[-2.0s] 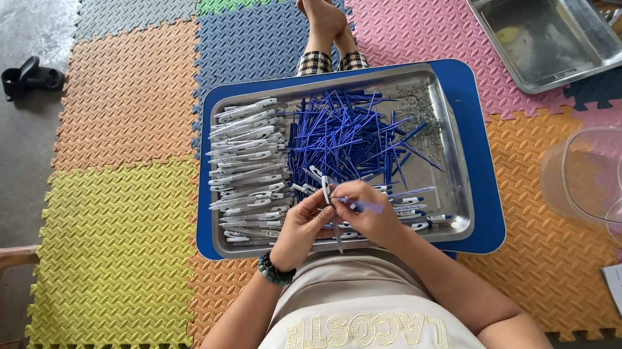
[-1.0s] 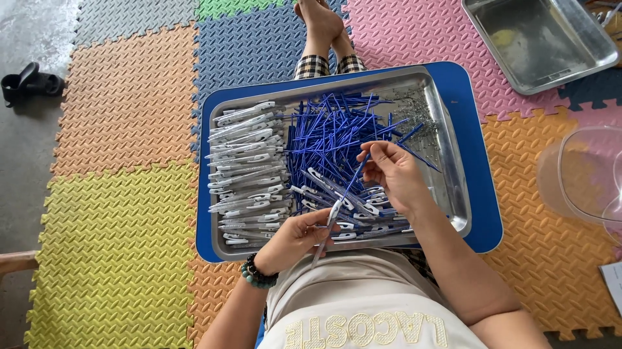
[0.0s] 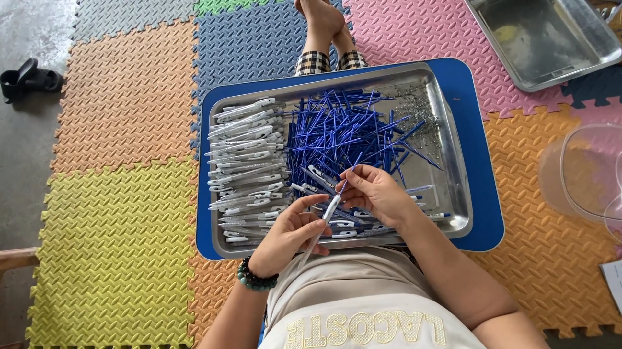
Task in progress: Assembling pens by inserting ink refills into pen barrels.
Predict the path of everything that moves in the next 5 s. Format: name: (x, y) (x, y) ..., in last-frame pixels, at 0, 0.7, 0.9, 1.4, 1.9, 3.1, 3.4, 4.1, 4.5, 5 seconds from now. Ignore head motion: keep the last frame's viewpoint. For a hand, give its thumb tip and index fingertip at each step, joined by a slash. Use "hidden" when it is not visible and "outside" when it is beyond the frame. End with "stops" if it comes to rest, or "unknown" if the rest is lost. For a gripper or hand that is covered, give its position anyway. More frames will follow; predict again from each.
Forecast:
clear pen barrel with white clip: (320, 230) (233, 192) stops
clear pen barrel with white clip: (410, 191) (410, 191) (410, 191) (395, 193) (390, 182) (330, 213) (331, 211) (332, 210) (329, 212) (335, 222)
thin blue ink refill: (350, 173) (449, 119) (452, 115) (416, 179) (424, 179) (366, 187) (363, 193) (359, 204) (361, 164) hidden
left hand: (323, 223)/(325, 196) (235, 192)/(239, 188) (235, 193)/(243, 186) (255, 188)/(259, 181) (306, 202)/(308, 191) (331, 211)/(332, 186) (332, 209)/(332, 184) (332, 209)/(329, 186) (328, 208)/(326, 186) (336, 221)/(338, 196)
right hand: (349, 172)/(343, 177) (442, 115)/(441, 118) (449, 113)/(443, 116) (418, 188)/(413, 181) (420, 191)/(418, 181) (339, 197)/(342, 195) (337, 204)/(344, 199) (334, 206)/(340, 204) (353, 184)/(356, 152) (343, 174)/(343, 181)

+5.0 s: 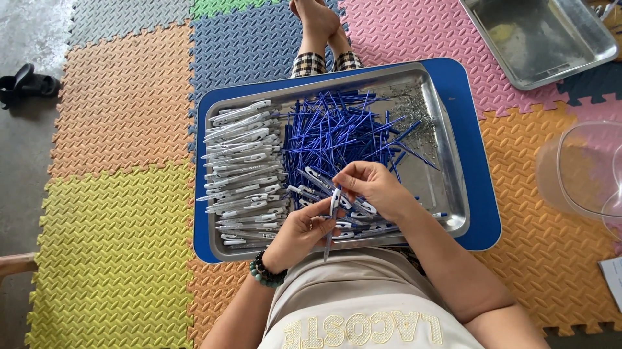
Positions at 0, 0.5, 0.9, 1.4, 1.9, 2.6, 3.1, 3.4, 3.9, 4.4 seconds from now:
clear pen barrel with white clip: (330, 223) (324, 229) (319, 225) (308, 234) (232, 189) hidden hidden hidden hidden hidden
clear pen barrel with white clip: hidden hidden hidden hidden hidden hidden hidden (347, 197) (352, 204) (326, 203)
thin blue ink refill: hidden hidden hidden (344, 180) (435, 133) (454, 126) (429, 143) (414, 154) (387, 173) (371, 170)
blue ink refill with plunger: (338, 186) (343, 144) hidden hidden hidden hidden hidden hidden hidden hidden
left hand: (333, 222)/(335, 197) (327, 225)/(322, 190) (320, 208)/(326, 195) (312, 216)/(320, 206) (233, 193)/(240, 182) (226, 189)/(202, 174) (240, 192)/(242, 172) (292, 197)/(312, 192) (328, 209)/(342, 194) (326, 201)/(330, 188)
right hand: (339, 175)/(339, 181) (352, 159)/(357, 152) (337, 184)/(321, 194) (354, 171)/(343, 173) (431, 130)/(428, 130) (450, 123)/(447, 124) (374, 181)/(371, 177) (364, 207)/(370, 201) (366, 186)/(368, 186) (377, 163)/(357, 179)

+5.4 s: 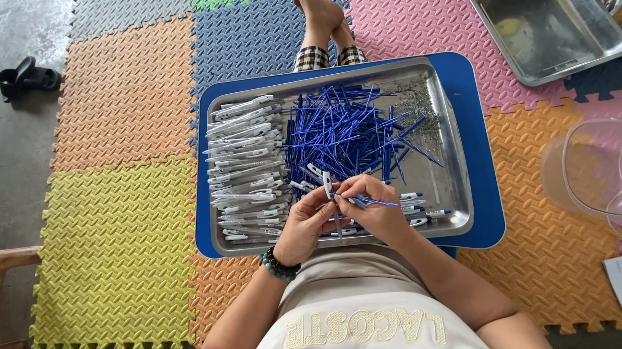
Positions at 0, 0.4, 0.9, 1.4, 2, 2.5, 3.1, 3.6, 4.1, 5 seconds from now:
clear pen barrel with white clip: (333, 205) (334, 205) (333, 203) (331, 208) (339, 217) (330, 226) (319, 223) (310, 228) (266, 197) (242, 190)
thin blue ink refill: (369, 201) (370, 201) (361, 210) (374, 170) hidden hidden hidden (354, 181) (423, 148) (422, 151)
left hand: (333, 204)/(337, 184) (333, 204)/(337, 184) (333, 203)/(333, 183) (331, 207)/(333, 188) (338, 216)/(343, 198) (330, 223)/(336, 207) (321, 208)/(327, 202) (311, 213)/(318, 210) (261, 191)/(270, 184) (243, 179)/(234, 176)
right hand: (337, 201)/(344, 201) (336, 202)/(343, 202) (336, 201)/(340, 202) (358, 190)/(370, 135) (347, 167)/(346, 175) (369, 144)/(365, 151) (345, 180)/(331, 187) (352, 181)/(335, 183) (406, 151)/(396, 154) (414, 146)/(417, 146)

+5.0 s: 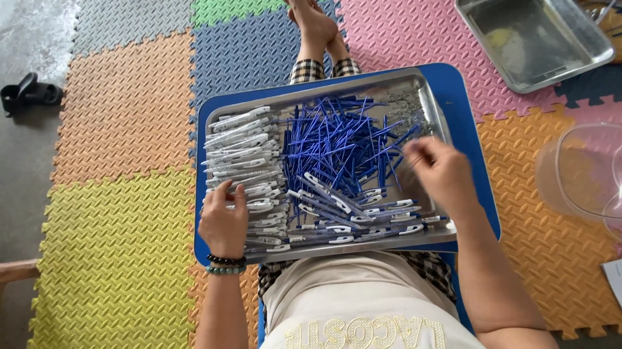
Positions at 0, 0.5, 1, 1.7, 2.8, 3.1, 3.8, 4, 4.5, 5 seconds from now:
clear pen barrel with white clip: hidden (330, 199) (318, 199) (328, 217) (322, 214) (331, 224) (327, 234) (325, 231) (323, 239) (313, 244)
thin blue ink refill: (413, 155) (395, 164) (375, 174) (362, 193) hidden hidden hidden hidden (328, 192) (336, 188)
blue ink refill with plunger: hidden hidden hidden hidden hidden (333, 187) (337, 149) hidden hidden hidden
left hand: (239, 186)/(231, 183) (301, 200)/(301, 191) (319, 206)/(322, 189) (324, 214)/(326, 192) (319, 209)/(320, 189) (330, 219)/(333, 199) (327, 228)/(329, 202) (322, 220)/(327, 195) (320, 220)/(331, 207) (315, 227)/(328, 210)
right hand: (405, 150)/(408, 151) (350, 209)/(352, 204) (360, 193)/(360, 188) (334, 205)/(337, 199) (350, 192)/(351, 157) (334, 186)/(333, 189) (359, 159)/(355, 159) (352, 170)/(348, 160) (334, 192)/(324, 199) (343, 187)/(334, 185)

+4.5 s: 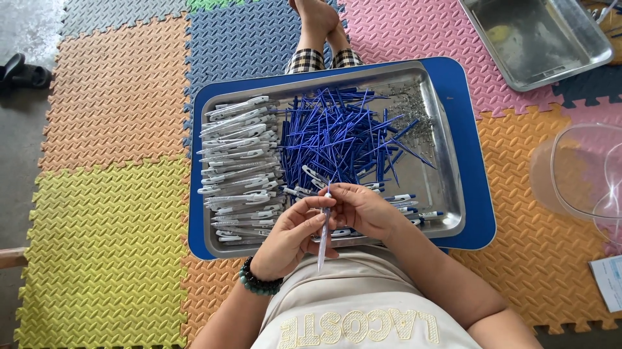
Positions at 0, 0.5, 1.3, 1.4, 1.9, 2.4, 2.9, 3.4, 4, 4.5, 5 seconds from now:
clear pen barrel with white clip: (324, 233) (313, 237) (230, 106) (229, 106) hidden hidden hidden hidden hidden hidden hidden
clear pen barrel with white clip: hidden hidden hidden hidden hidden (333, 189) (330, 190) (328, 194) (327, 210) stops
thin blue ink refill: (328, 185) (336, 181) (441, 111) (449, 105) (453, 101) (445, 108) (401, 157) (361, 203) (358, 181) (359, 186) (359, 197)
left hand: (321, 214)/(332, 200) (315, 220)/(329, 204) (229, 108)/(236, 99) (229, 107)/(239, 96) (252, 108)/(248, 94) (261, 114)/(258, 87) (301, 189)/(310, 176) (317, 206)/(308, 189) (331, 213)/(329, 190) (333, 213)/(332, 195) (334, 214)/(333, 195)
right hand: (335, 185)/(324, 193) (344, 180)/(334, 178) (450, 104)/(448, 103) (457, 99)/(456, 98) (460, 97)/(457, 97) (447, 108)/(443, 107) (351, 209)/(357, 203) (350, 209)/(351, 211) (369, 161)/(356, 181) (337, 195)/(343, 193) (331, 204)/(336, 201)

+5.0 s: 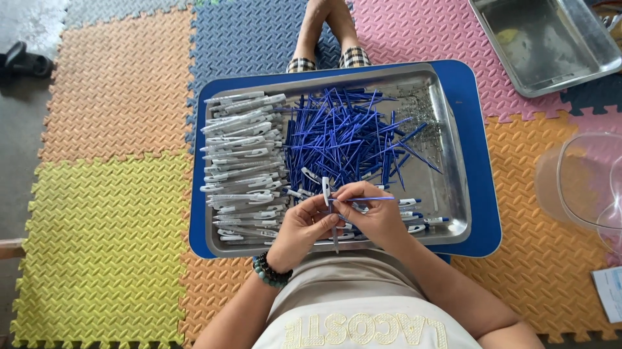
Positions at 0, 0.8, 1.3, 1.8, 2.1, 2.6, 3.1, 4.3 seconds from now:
clear pen barrel with white clip: (331, 213) (331, 209) (333, 212) (337, 214) (332, 220) (323, 211) (320, 216) (315, 225)
thin blue ink refill: (363, 199) (371, 190) (376, 181) hidden hidden hidden hidden (348, 173)
blue ink refill with plunger: hidden hidden hidden (342, 176) (346, 142) (329, 140) hidden hidden
left hand: (338, 215)/(337, 195) (336, 212)/(335, 191) (336, 215)/(336, 193) (342, 219)/(343, 197) (336, 224)/(340, 202) (324, 211)/(325, 198) (321, 205)/(320, 217) (319, 218)/(316, 227)
right hand: (335, 205)/(340, 202) (343, 194)/(349, 191) (352, 189)/(350, 177) (340, 166)/(340, 175) (372, 123)/(364, 132) (335, 144)/(332, 136) (340, 171)/(321, 175) (360, 161)/(351, 163)

